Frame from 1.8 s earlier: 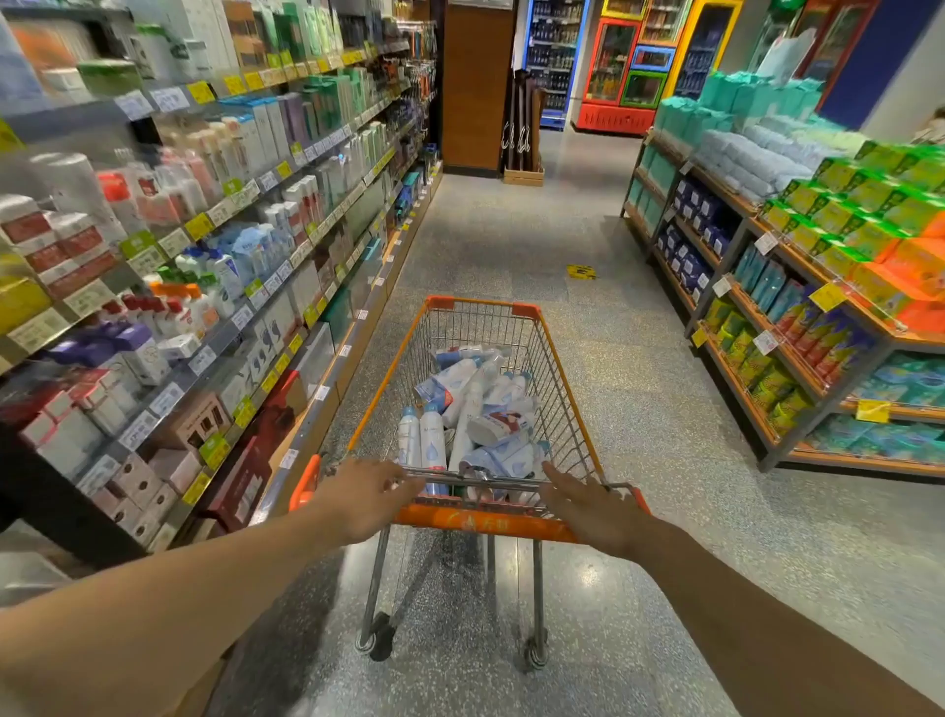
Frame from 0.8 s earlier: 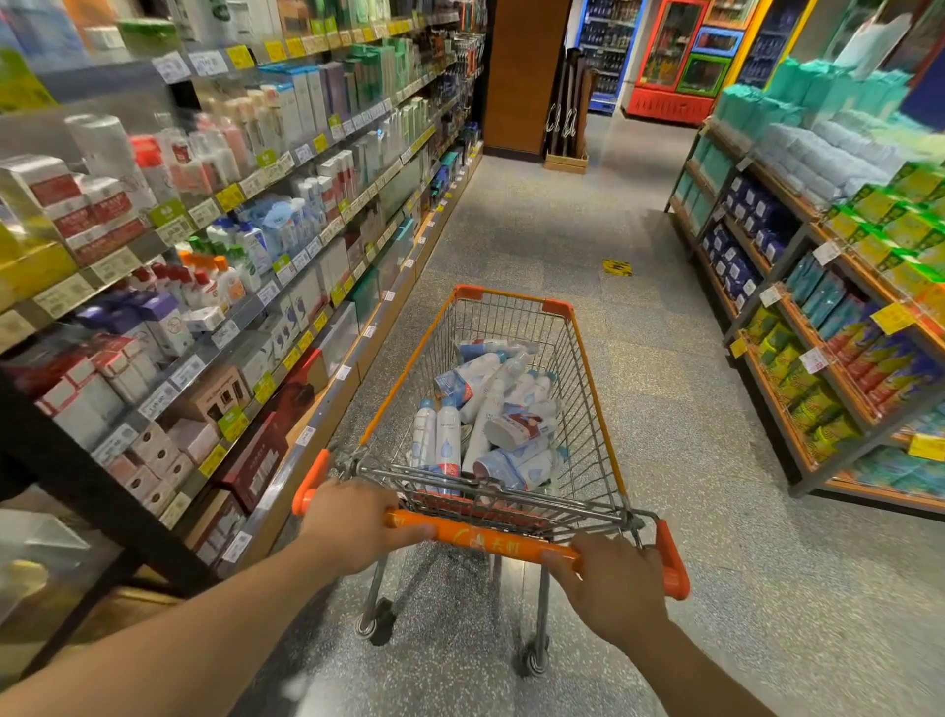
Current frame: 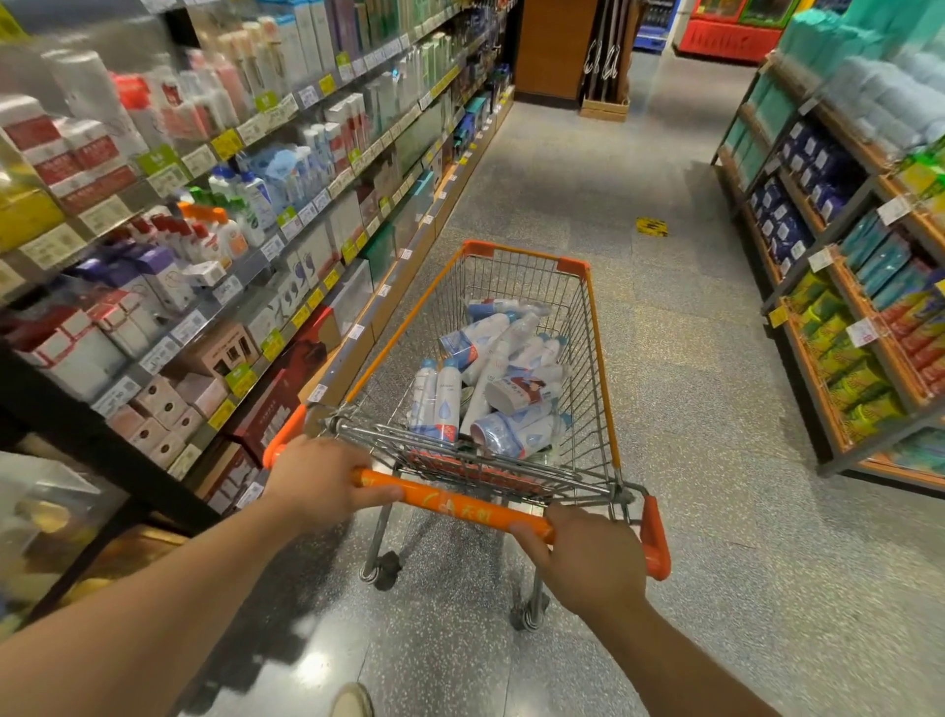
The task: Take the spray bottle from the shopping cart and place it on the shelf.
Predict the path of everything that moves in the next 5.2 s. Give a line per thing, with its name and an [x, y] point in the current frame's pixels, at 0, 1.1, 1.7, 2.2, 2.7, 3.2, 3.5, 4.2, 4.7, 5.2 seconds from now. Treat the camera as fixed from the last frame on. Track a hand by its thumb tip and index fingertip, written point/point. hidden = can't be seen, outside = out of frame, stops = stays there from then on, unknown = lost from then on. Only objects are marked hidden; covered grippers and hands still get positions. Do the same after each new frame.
orange-trimmed wire shopping cart: [492, 377] [440, 331] [446, 287] [446, 268] [442, 268] [450, 265] stops
large and small spray bottle pack with portrait label: [518, 392] [518, 392] [518, 392] [518, 392] [518, 392] [518, 392] [518, 392] [482, 348] [481, 347] [456, 334]
left hand: [406, 490]/[356, 485] [370, 411]/[328, 411] [374, 324]/[332, 343] [373, 291]/[335, 314] [371, 284]/[350, 302] [401, 226]/[396, 251] [428, 228]/[422, 252] [412, 250]/[418, 271] [405, 250]/[414, 267] [393, 224]/[402, 238]
right hand: [514, 523]/[555, 538] [500, 414]/[511, 454] [479, 348]/[494, 384] [471, 311]/[486, 342] [475, 301]/[483, 332] [489, 264]/[486, 283] [484, 258]/[483, 275] [461, 266]/[467, 296] [463, 275]/[469, 286] [447, 257]/[447, 265]

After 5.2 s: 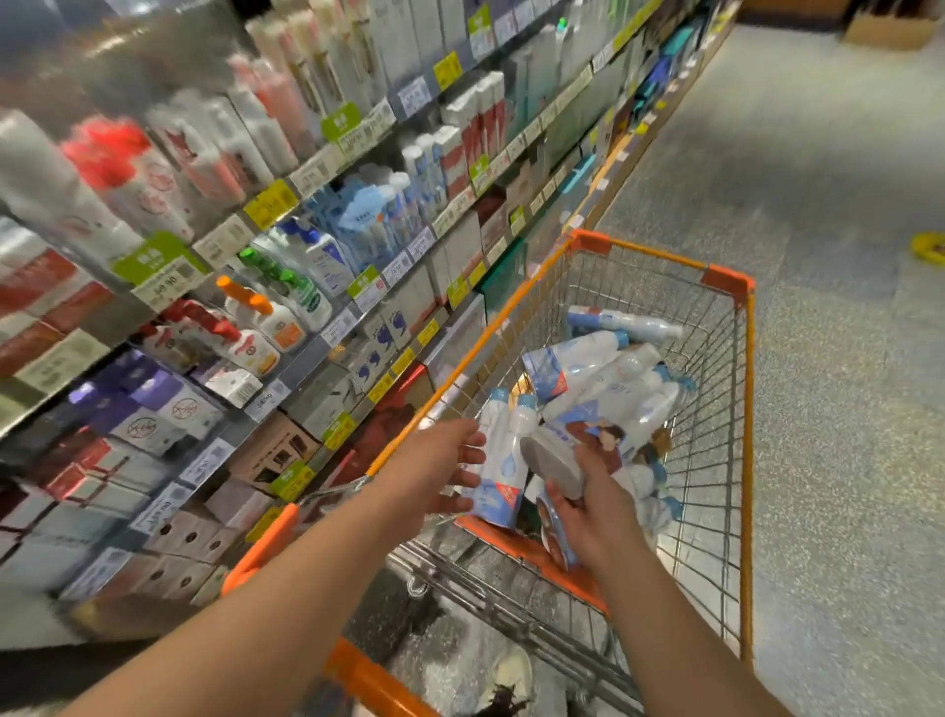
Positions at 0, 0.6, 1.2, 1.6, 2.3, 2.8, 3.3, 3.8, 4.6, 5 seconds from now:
large and small spray bottle pack with portrait label: [576, 455] [291, 281] outside outside outside outside outside outside outside outside
left hand: [474, 420]/[488, 446] [117, 319]/[155, 300] outside outside unknown
right hand: [573, 459]/[572, 454] [221, 373]/[256, 330] outside outside outside outside outside outside outside outside

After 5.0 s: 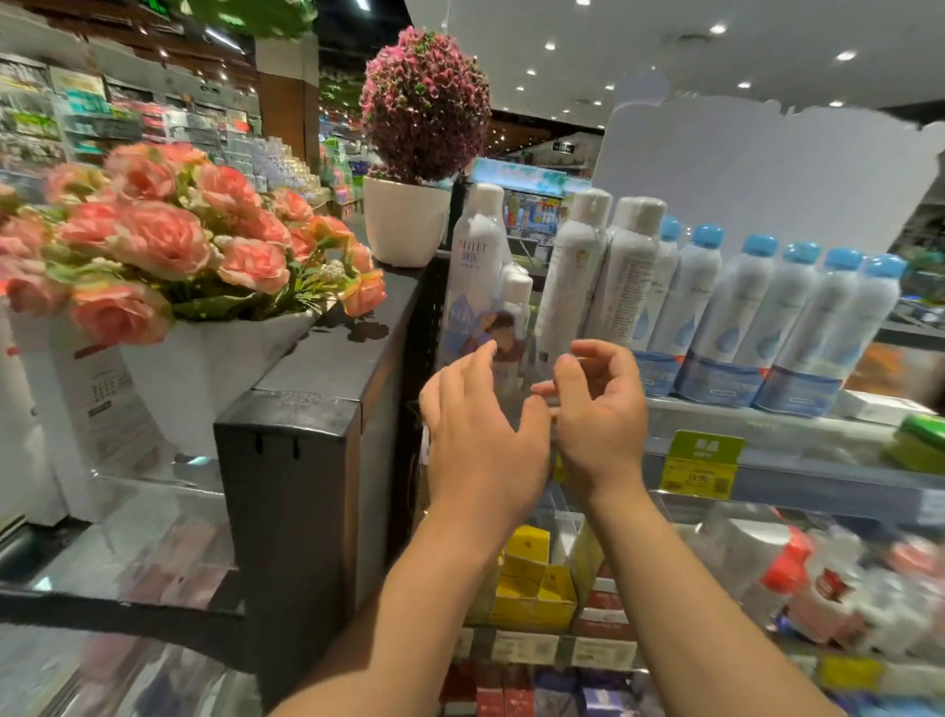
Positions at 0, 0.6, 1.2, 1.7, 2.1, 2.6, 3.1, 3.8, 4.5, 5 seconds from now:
left hand: [534, 391]/[492, 334] outside/[626, 659] outside outside outside outside outside outside outside outside
right hand: [569, 357]/[573, 349] outside/[707, 683] outside unknown

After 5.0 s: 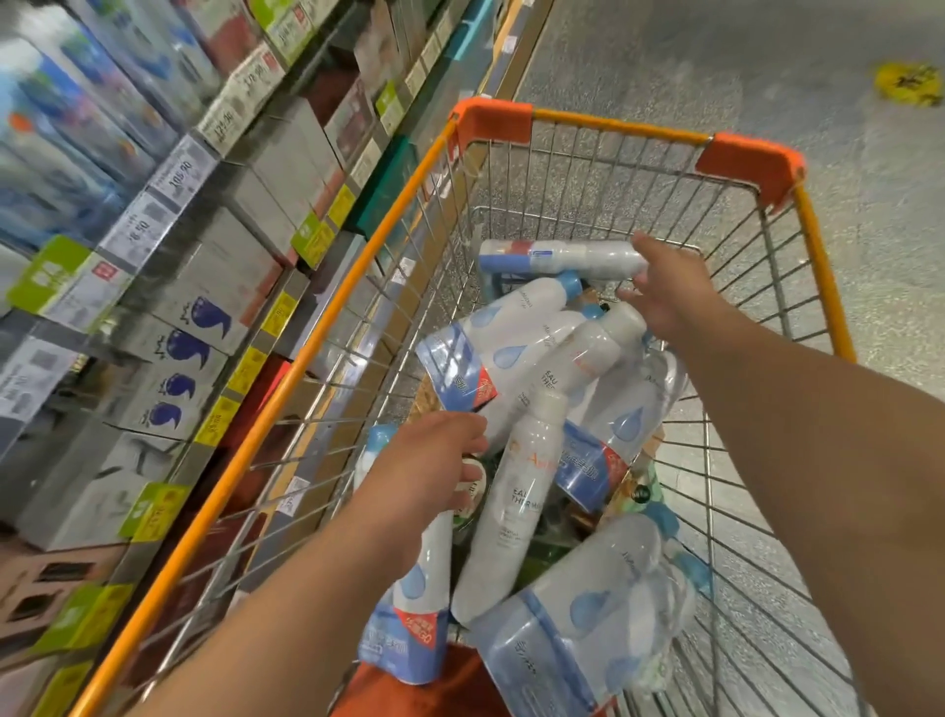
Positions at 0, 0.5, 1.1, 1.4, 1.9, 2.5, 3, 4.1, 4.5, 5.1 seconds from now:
large and small spray bottle pack with portrait label: [561, 259] [561, 248] [572, 190] hidden hidden hidden hidden hidden hidden hidden
left hand: [481, 418]/[485, 425] [467, 422]/[471, 427] [394, 392]/[423, 381] unknown
right hand: [634, 241]/[647, 250] [618, 233]/[638, 226] [726, 54]/outside unknown

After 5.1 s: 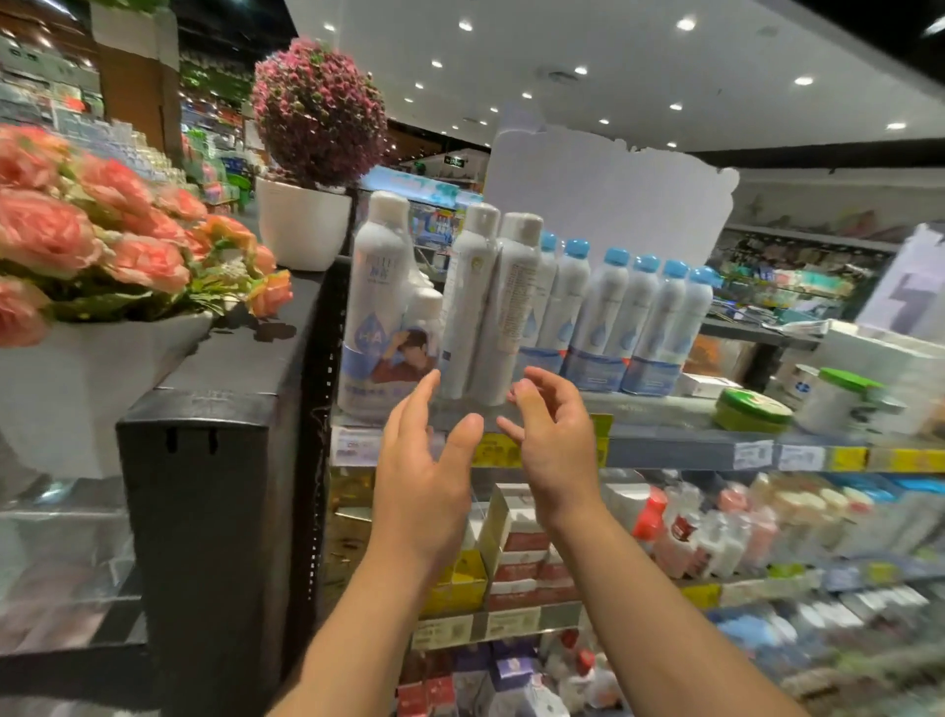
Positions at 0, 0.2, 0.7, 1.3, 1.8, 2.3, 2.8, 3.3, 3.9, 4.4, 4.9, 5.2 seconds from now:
white Avène spray bottle: outside outside outside outside outside outside outside outside outside outside [630, 556] [541, 455]
left hand: [475, 414]/[441, 362] [551, 462]/[536, 412] [842, 706]/[840, 682] outside outside outside outside outside outside outside [650, 618]/[633, 555] [560, 519]/[536, 460]
right hand: [522, 381]/[522, 370] [591, 444]/[584, 425] outside outside outside outside outside outside outside outside [659, 588]/[649, 563] [518, 584]/[538, 527]

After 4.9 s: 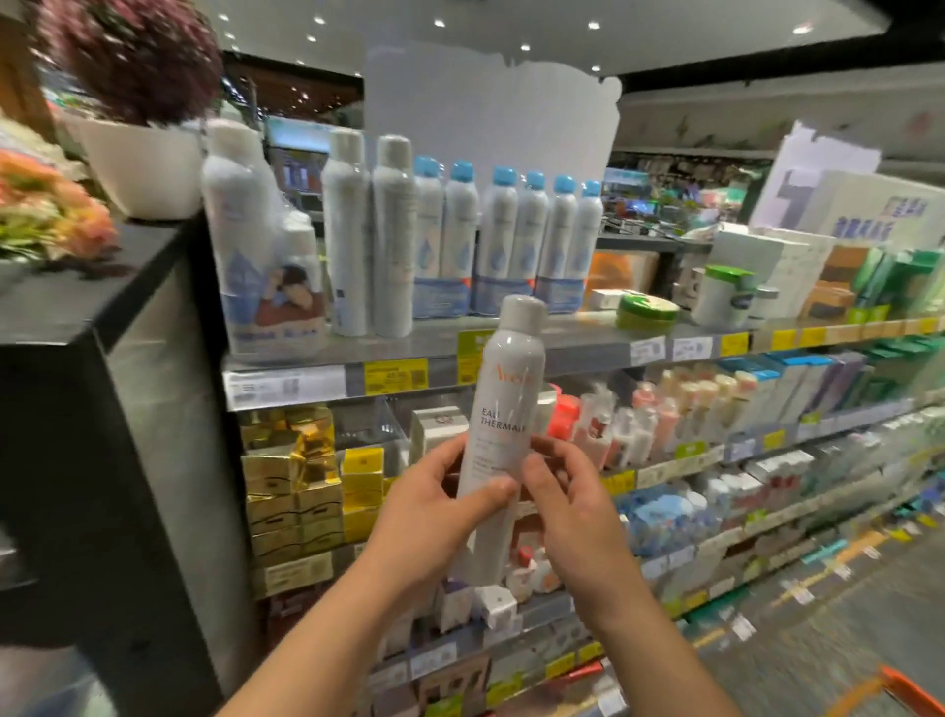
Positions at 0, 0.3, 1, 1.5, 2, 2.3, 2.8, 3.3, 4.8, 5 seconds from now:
white Avène spray bottle: [499, 436] [412, 362] [379, 221] [371, 206] [357, 212] [361, 228] [347, 231] [347, 230] hidden hidden
left hand: [516, 483]/[504, 436] [433, 415]/[409, 367] [374, 308]/[347, 268] [346, 290]/[332, 267] [345, 294]/[325, 268] [349, 301]/[330, 278] [354, 304]/[332, 280] [346, 307]/[330, 285] [752, 584]/[741, 550] [876, 703]/[848, 660]
right hand: [523, 457]/[521, 441] [404, 478]/[419, 427] [337, 331]/[364, 298] [338, 296]/[364, 274] [330, 298]/[349, 271] [337, 309]/[354, 280] [344, 301]/[368, 271] [331, 304]/[369, 272] [795, 588]/[795, 569] outside/[929, 701]

